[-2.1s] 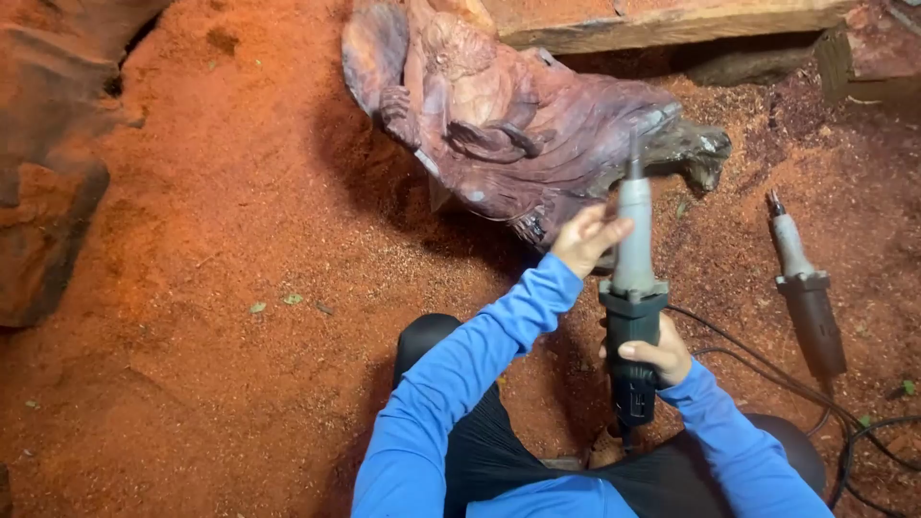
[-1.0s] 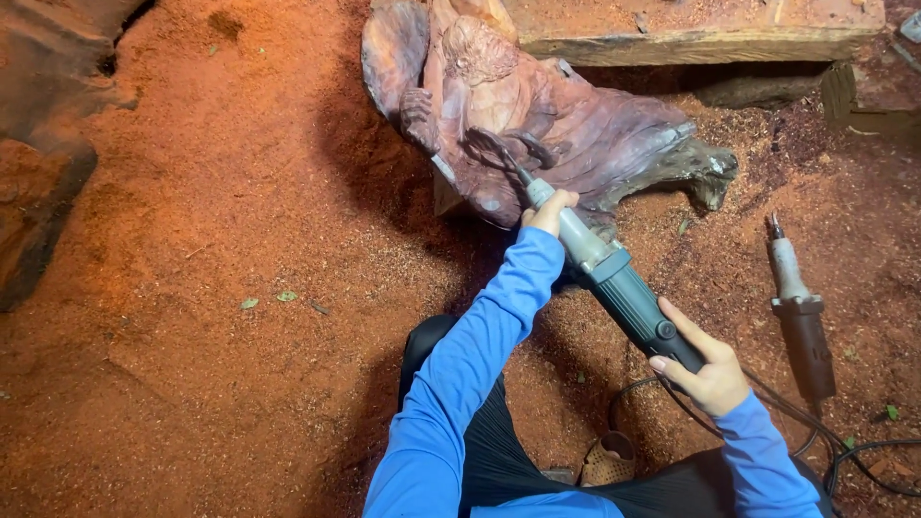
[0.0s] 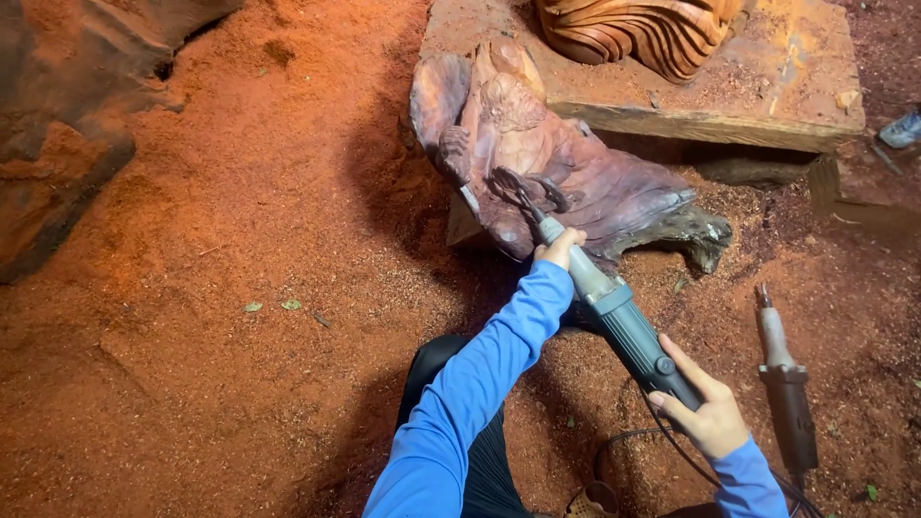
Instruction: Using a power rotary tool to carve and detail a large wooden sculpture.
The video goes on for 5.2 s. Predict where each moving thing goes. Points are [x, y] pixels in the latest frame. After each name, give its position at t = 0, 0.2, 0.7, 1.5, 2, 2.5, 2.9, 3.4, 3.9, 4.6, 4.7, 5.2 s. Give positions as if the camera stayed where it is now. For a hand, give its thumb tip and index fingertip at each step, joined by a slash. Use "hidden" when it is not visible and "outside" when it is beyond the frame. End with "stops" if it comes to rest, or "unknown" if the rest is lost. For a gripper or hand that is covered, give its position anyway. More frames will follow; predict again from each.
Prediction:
green and grey rotary grinder: [610, 298] [610, 299] [611, 296] [615, 303] [616, 302] [614, 305] [615, 305] [613, 306] [610, 322] [627, 318] [624, 315] [607, 303]
left hand: [575, 235]/[566, 243] [572, 235]/[565, 244] [571, 228]/[567, 237] [577, 234]/[567, 245] [579, 236]/[567, 246] [576, 236]/[568, 245] [578, 236]/[567, 246] [578, 237]/[569, 244] [568, 256]/[571, 260] [595, 240]/[587, 250] [590, 239]/[582, 249] [578, 231]/[575, 240]
right hand: [655, 405]/[664, 340] [655, 405]/[666, 339] [657, 402]/[666, 335] [661, 409]/[669, 341] [662, 411]/[671, 342] [661, 413]/[668, 344] [661, 413]/[669, 343] [656, 416]/[667, 347] [670, 435]/[671, 360] [672, 435]/[685, 364] [664, 427]/[677, 359] [641, 406]/[655, 344]

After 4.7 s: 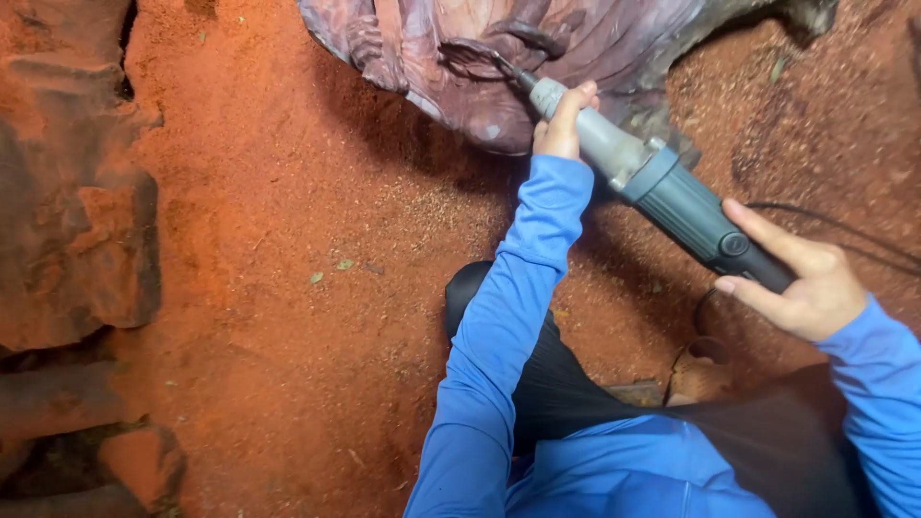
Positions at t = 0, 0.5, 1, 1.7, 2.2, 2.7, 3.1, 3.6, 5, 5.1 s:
green and grey rotary grinder: [651, 174] [626, 165] [635, 168] [635, 167] [628, 165] [633, 162] [634, 157] [636, 163] stops
left hand: [579, 92]/[580, 102] [561, 87]/[567, 95] [570, 91]/[564, 103] [566, 93]/[562, 100] [560, 93]/[558, 103] [562, 92]/[556, 102] [560, 90]/[559, 100] [566, 94]/[562, 107] [575, 90]/[570, 104] [578, 89]/[570, 107]
right hand: [731, 292]/[733, 209] [697, 274]/[701, 196] [707, 278]/[711, 198] [712, 279]/[714, 196] [708, 273]/[707, 189] [713, 272]/[713, 187] [717, 268]/[714, 182] [722, 274]/[718, 187] [703, 286]/[710, 204] [703, 286]/[711, 204]

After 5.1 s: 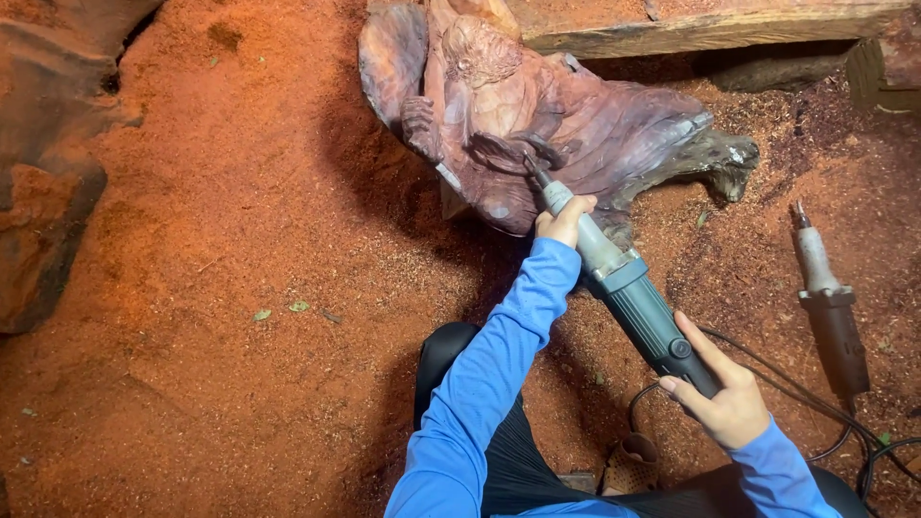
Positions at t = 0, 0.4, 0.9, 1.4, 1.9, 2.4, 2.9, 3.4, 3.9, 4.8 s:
green and grey rotary grinder: [622, 276] [620, 273] [622, 274] [621, 269] [625, 270] [628, 283] [626, 318] [620, 271] [618, 271] [657, 347]
left hand: [585, 201]/[571, 213] [584, 199]/[573, 208] [575, 200]/[577, 197] [572, 194]/[563, 191] [575, 197]/[565, 194] [590, 204]/[577, 204] [616, 225]/[618, 221] [572, 201]/[579, 195] [568, 197]/[576, 199] [601, 274]/[593, 239]
right hand: [668, 391]/[680, 319] [665, 389]/[678, 317] [678, 382]/[685, 312] [680, 379]/[686, 305] [680, 381]/[688, 308] [669, 391]/[686, 317] [665, 435]/[646, 331] [689, 384]/[690, 307] [685, 385]/[688, 309] [654, 411]/[630, 364]

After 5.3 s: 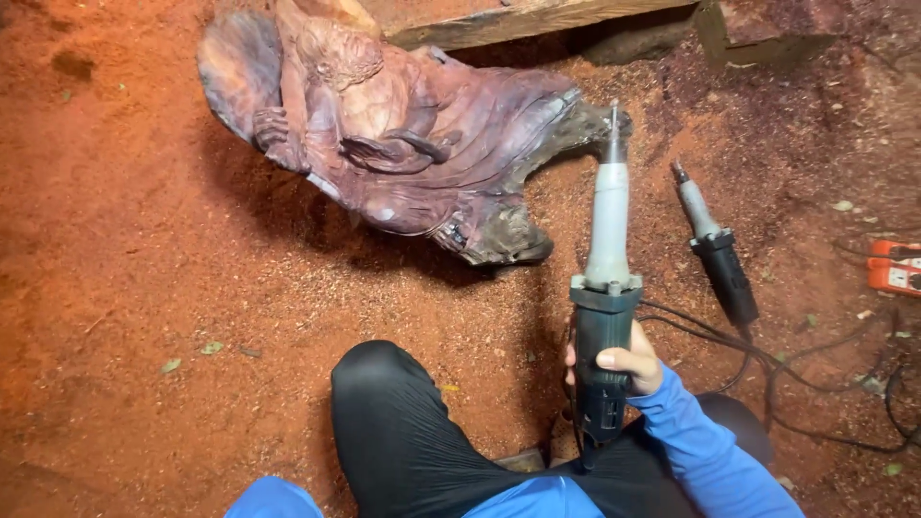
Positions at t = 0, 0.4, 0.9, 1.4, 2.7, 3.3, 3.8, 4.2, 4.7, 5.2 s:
green and grey rotary grinder: [604, 298] [594, 302] [561, 297] [523, 263] stops
left hand: [441, 263]/[441, 231] [407, 258]/[425, 225] [550, 239]/[547, 230] [494, 194]/[480, 202] [478, 199]/[478, 210] [481, 204]/[474, 214] stops
right hand: [602, 357]/[578, 322] [592, 364]/[567, 330] [564, 360]/[550, 319] [578, 361]/[584, 290] [590, 355]/[589, 287] stops

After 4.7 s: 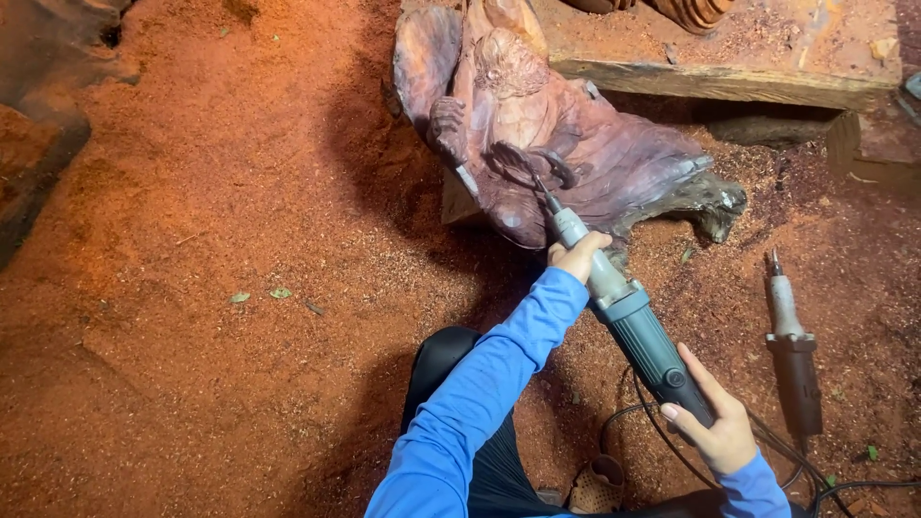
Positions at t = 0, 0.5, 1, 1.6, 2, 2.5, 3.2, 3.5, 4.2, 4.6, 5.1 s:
left hand: [601, 238]/[577, 246] [596, 238]/[574, 244] [600, 241]/[580, 249] [611, 240]/[589, 249] [607, 238]/[583, 248] [615, 237]/[594, 246] [613, 234]/[597, 241] [610, 236]/[591, 247] stops
right hand: [667, 417]/[682, 350] [662, 416]/[678, 350] [663, 417]/[678, 352] [666, 421]/[683, 356] [660, 419]/[680, 353] [650, 435]/[674, 357] [660, 430]/[681, 352] [660, 433]/[678, 356] [667, 437]/[684, 359] [651, 427]/[673, 350] [661, 429]/[677, 348]

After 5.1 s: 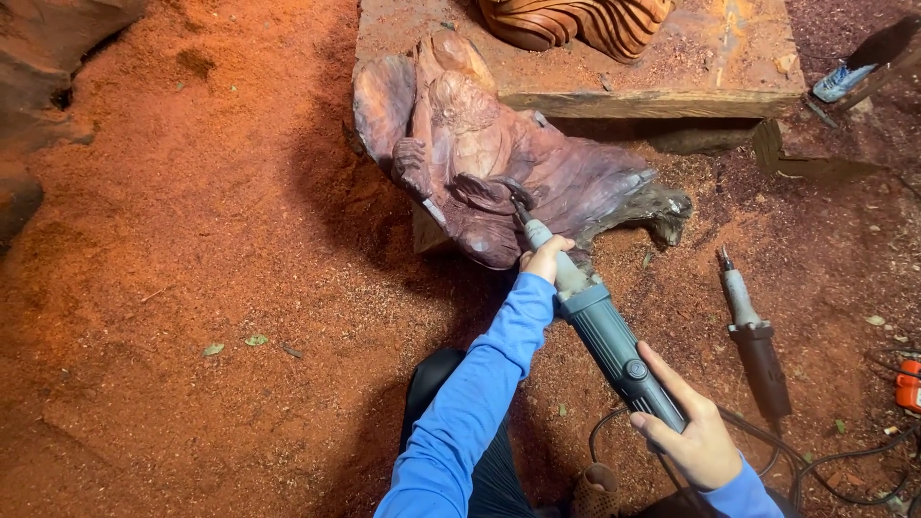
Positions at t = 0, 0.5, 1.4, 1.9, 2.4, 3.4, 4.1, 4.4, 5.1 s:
green and grey rotary grinder: [586, 301] [584, 303] [621, 402] [540, 396] [568, 394] stops
left hand: [563, 241]/[549, 255] [562, 244]/[548, 255] [615, 328]/[618, 325] [489, 326]/[465, 328] [545, 312]/[547, 315] [535, 335]/[547, 312] [539, 332]/[540, 318] [533, 329]/[538, 320] [540, 323]/[526, 325]
right hand: [637, 425]/[642, 345] [640, 429]/[641, 351] outside/[647, 424] [613, 467]/[566, 405] outside/[617, 424] [618, 487]/[609, 401] [617, 482]/[609, 397] [612, 478]/[605, 395] [612, 475]/[608, 393]

